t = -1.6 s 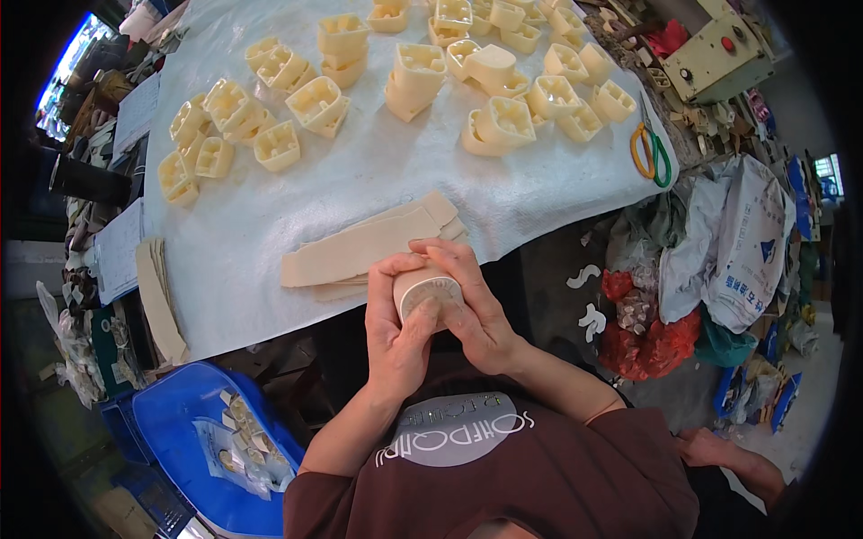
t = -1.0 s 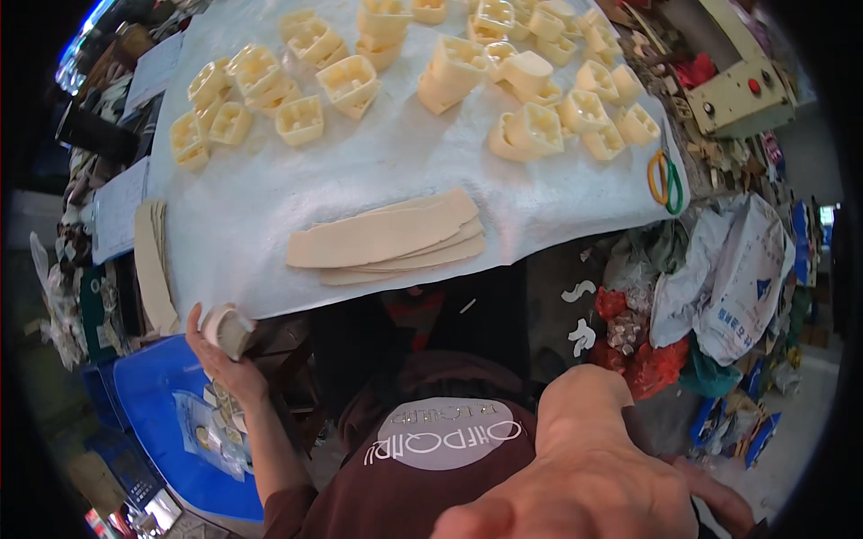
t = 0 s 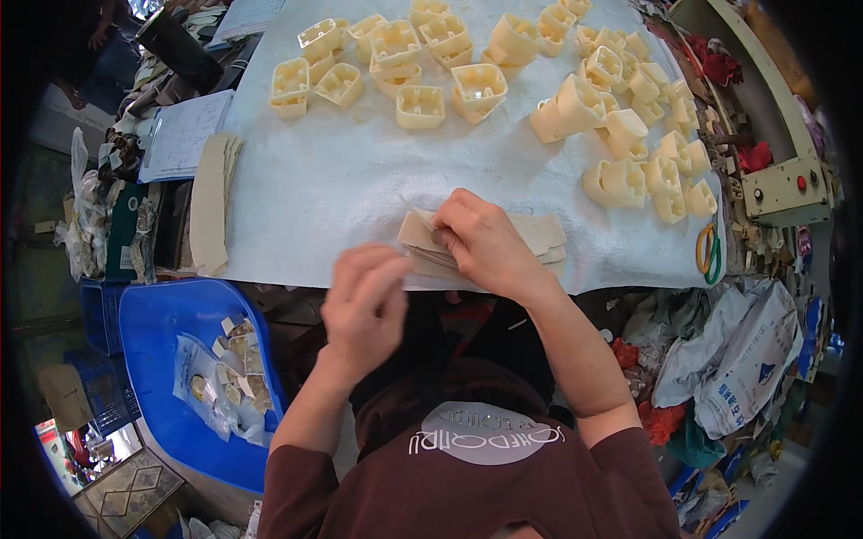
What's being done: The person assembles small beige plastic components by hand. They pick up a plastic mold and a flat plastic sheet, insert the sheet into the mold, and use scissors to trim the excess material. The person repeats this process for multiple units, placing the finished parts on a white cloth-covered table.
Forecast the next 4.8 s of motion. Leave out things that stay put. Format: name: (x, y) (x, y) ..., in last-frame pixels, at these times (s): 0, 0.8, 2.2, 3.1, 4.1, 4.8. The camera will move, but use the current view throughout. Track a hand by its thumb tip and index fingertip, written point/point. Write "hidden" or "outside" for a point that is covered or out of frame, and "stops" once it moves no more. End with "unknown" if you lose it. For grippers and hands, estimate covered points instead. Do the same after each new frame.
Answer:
cream hollow plastic heel mold: (479, 86) (480, 87) (499, 303) (511, 309) (525, 318) (535, 322)
beige fabric strip: (523, 230) (669, 302) (514, 339) (520, 326) (545, 314) (538, 310)
left hand: (394, 280)/(403, 256) (458, 110)/(479, 79) (487, 327)/(505, 286) (487, 338)/(519, 300) (518, 369)/(514, 338) (526, 377)/(515, 328)
right hand: (447, 234)/(444, 225) (721, 283)/(721, 275) (534, 332)/(547, 317) (534, 324)/(549, 316) (595, 326)/(570, 292) (563, 313)/(548, 284)

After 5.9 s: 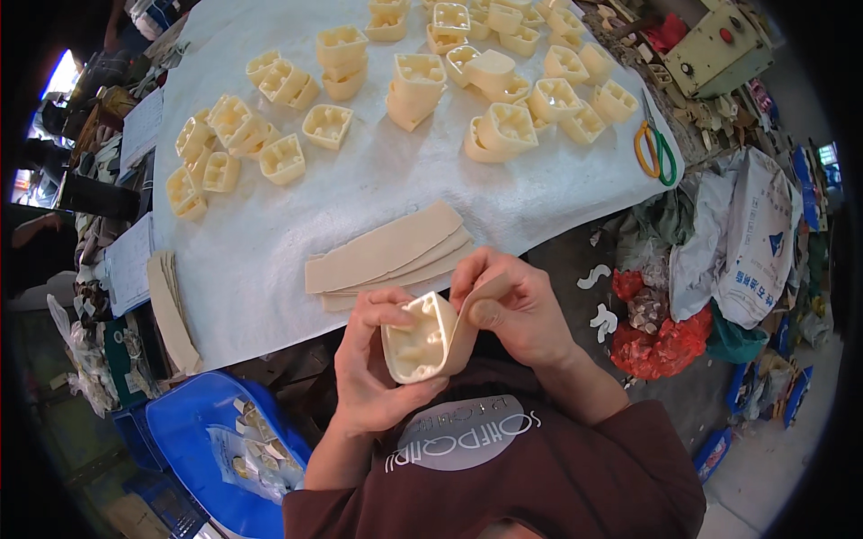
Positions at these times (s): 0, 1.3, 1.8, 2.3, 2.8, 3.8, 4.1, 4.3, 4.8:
cream hollow plastic heel mold: (421, 338) (435, 339) (457, 346) (449, 304) (424, 302) (425, 341) (433, 336) (435, 342) (413, 316)
beige fabric strip: (467, 323) (458, 312) (429, 353) (440, 255) (413, 263) (421, 305) (429, 303) (429, 310) (407, 278)
left hand: (447, 381)/(410, 318) (459, 353)/(439, 296) (475, 384)/(456, 315) (468, 383)/(400, 247) (433, 339)/(397, 251) (413, 310)/(430, 263) (412, 312)/(430, 259) (374, 299)/(417, 247) (389, 290)/(396, 243)
right hand: (463, 314)/(459, 297) (465, 364)/(476, 314) (484, 361)/(438, 268) (467, 344)/(424, 256) (442, 329)/(420, 257) (432, 392)/(414, 296) (444, 330)/(422, 295) (436, 287)/(424, 303) (441, 333)/(415, 266)

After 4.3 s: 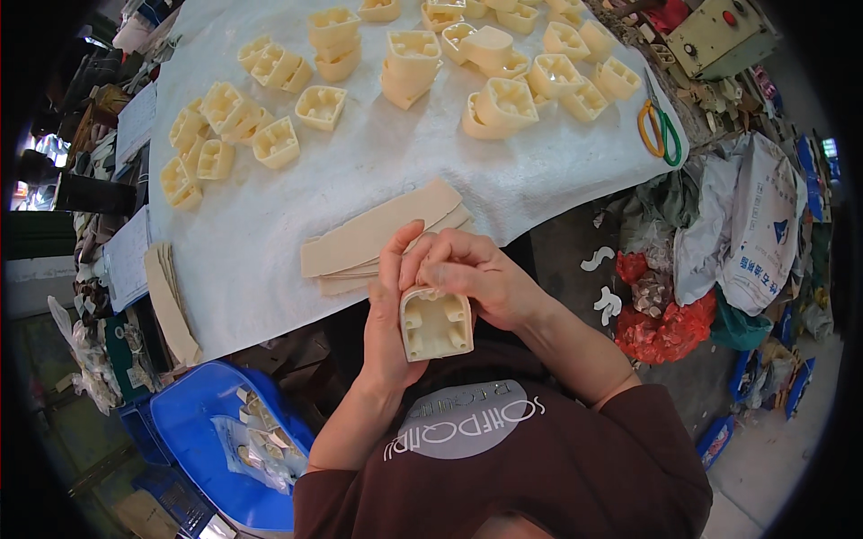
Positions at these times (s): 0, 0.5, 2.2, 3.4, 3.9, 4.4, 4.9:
cream hollow plastic heel mold: (436, 323) (413, 296) (460, 326) (235, 347) hidden hidden hidden
beige fabric strip: (429, 290) (405, 257) (440, 309) (232, 334) hidden hidden hidden
beige fabric strip: (379, 229) (379, 229) (379, 229) (379, 229) (379, 229) (397, 214) (399, 216)
left hand: (370, 278)/(416, 225) (387, 269)/(395, 222) (455, 325)/(464, 269) (211, 365)/(211, 338) (235, 385)/(212, 377) (341, 301)/(329, 278) (351, 297)/(339, 279)
right hand: (436, 265)/(423, 283) (441, 314)/(415, 245) (452, 287)/(441, 292) (401, 269)/(398, 242) (359, 259)/(356, 252) (361, 247)/(358, 244) (363, 259)/(358, 250)

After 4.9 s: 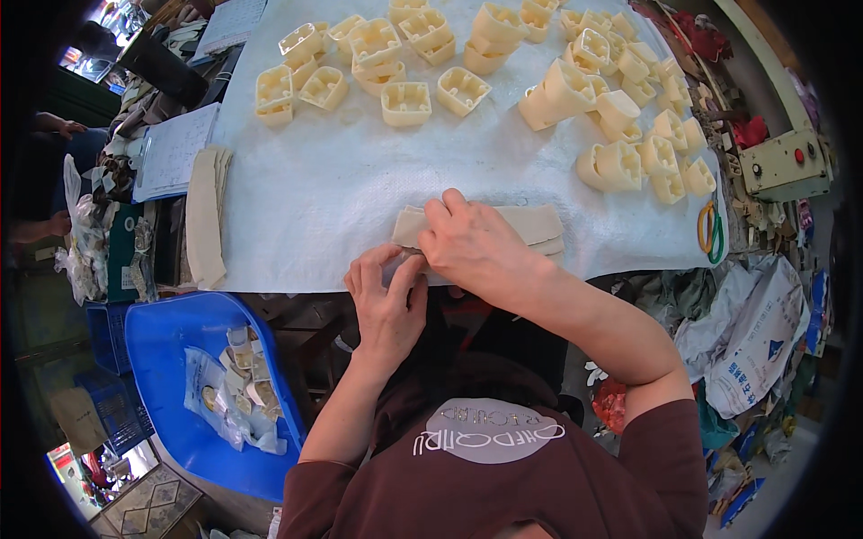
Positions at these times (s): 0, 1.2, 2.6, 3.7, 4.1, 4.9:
cream hollow plastic heel mold: (462, 90) (462, 90) (489, 299) (493, 291) (516, 304) (514, 340)
beige fabric strip: (523, 224) (680, 247) (588, 318) (601, 298) (612, 303) (637, 306)
left hand: (416, 281)/(419, 259) (410, 275)/(428, 237) (487, 324)/(505, 284) (508, 326)/(507, 294) (518, 352)/(515, 320) (503, 394)/(499, 366)
right hand: (450, 248)/(449, 238) (729, 229)/(711, 201) (536, 329)/(546, 321) (537, 326)/(573, 282) (521, 377)/(511, 290) (572, 301)/(552, 284)

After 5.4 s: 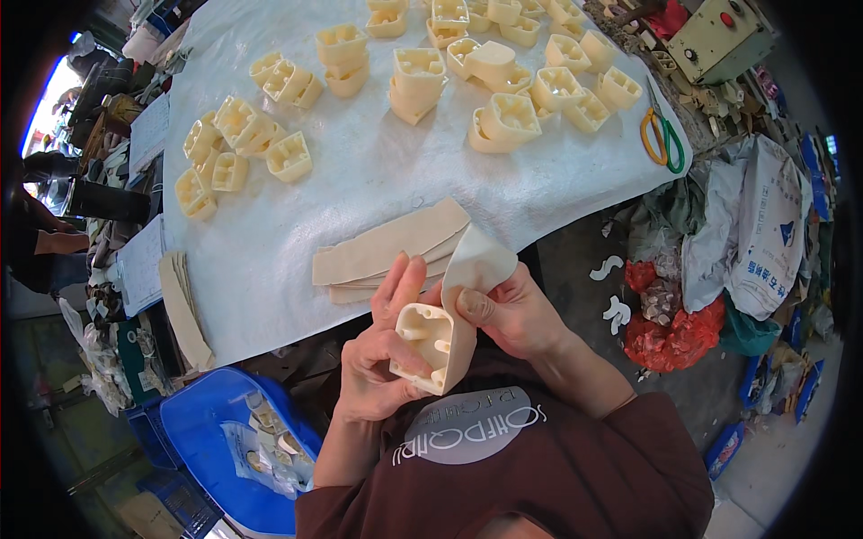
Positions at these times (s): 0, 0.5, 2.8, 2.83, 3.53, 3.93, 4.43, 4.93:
cream hollow plastic heel mold: (430, 346) (420, 310) (455, 338) (453, 338) (444, 293) (425, 298) (422, 307) (432, 326)
beige fabric strip: (465, 286) (470, 285) (430, 347) (428, 347) (426, 252) (416, 259) (417, 270) (427, 292)
left hand: (436, 407)/(424, 376) (447, 355)/(414, 335) (473, 378)/(454, 306) (472, 382)/(454, 308) (468, 338)/(403, 243) (426, 334)/(398, 243) (416, 313)/(412, 251) (422, 298)/(426, 245)
right hand: (463, 298)/(436, 274) (467, 291)/(450, 268) (462, 344)/(422, 263) (461, 344)/(422, 263) (451, 308)/(416, 246) (436, 327)/(415, 254) (421, 345)/(421, 264) (431, 331)/(413, 285)

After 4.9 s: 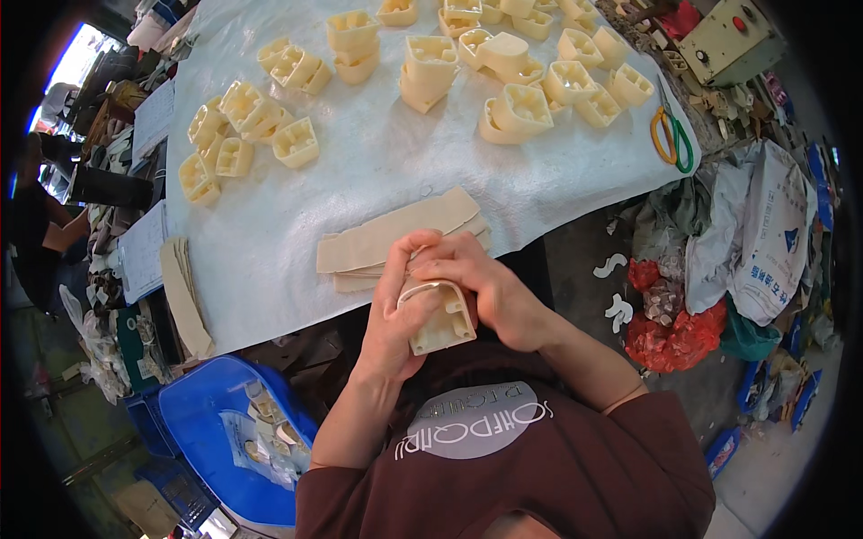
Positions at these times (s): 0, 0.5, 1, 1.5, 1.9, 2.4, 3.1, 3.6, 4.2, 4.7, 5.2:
cream hollow plastic heel mold: (438, 317) (417, 296) (427, 275) (443, 266) (434, 274) (461, 330) (427, 286) (244, 402) hidden hidden hidden
beige fabric strip: (434, 282) (416, 255) (420, 270) (418, 256) (410, 266) (440, 313) (416, 269) (241, 406) hidden hidden hidden
beige fabric strip: (395, 228) (395, 228) (395, 228) (395, 228) (395, 228) (395, 228) (395, 228) (395, 228) (427, 218) (533, 154) (657, 232)
left hand: (429, 287)/(434, 233) (391, 263)/(397, 223) (423, 302)/(391, 223) (438, 288)/(426, 227) (425, 274)/(415, 230) (463, 324)/(473, 272) (442, 301)/(401, 241) (255, 397)/(227, 399) (328, 315)/(326, 298) (403, 285)/(395, 252) (332, 172)/(295, 148)
right hand: (437, 322)/(420, 274) (442, 294)/(410, 247) (439, 303)/(415, 260) (447, 289)/(443, 223) (453, 290)/(437, 233) (453, 297)/(440, 300) (446, 305)/(427, 248) (383, 274)/(384, 260) (371, 245)/(369, 241) (612, 122)/(608, 113) (709, 199)/(706, 177)

